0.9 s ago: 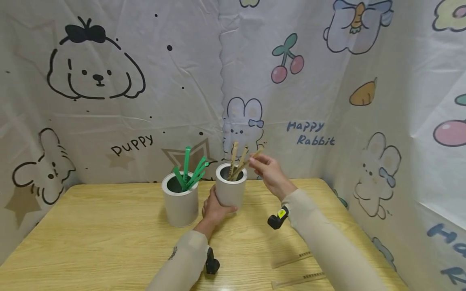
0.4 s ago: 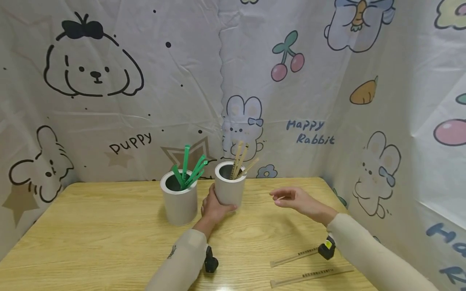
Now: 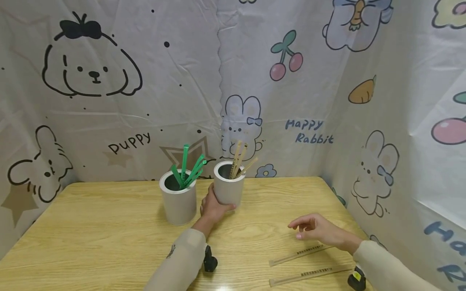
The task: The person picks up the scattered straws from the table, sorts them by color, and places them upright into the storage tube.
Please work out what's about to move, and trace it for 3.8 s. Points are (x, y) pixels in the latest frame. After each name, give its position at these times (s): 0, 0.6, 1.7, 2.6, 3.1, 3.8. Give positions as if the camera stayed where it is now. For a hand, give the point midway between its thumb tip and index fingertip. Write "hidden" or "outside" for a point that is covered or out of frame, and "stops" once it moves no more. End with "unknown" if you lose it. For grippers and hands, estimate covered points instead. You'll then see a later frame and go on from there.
tan paper-wrapped straw: (300, 255) (300, 254) (248, 148) hidden hidden hidden
right hand: (290, 228) (297, 249) (249, 148) (277, 206) (294, 246) (298, 268)

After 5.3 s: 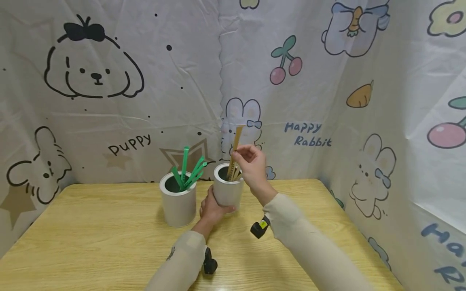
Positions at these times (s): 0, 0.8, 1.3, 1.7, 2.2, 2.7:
tan paper-wrapped straw: (234, 152) (238, 164) stops
right hand: (234, 152) (249, 168) (252, 184) (256, 192) (256, 202) (257, 205)

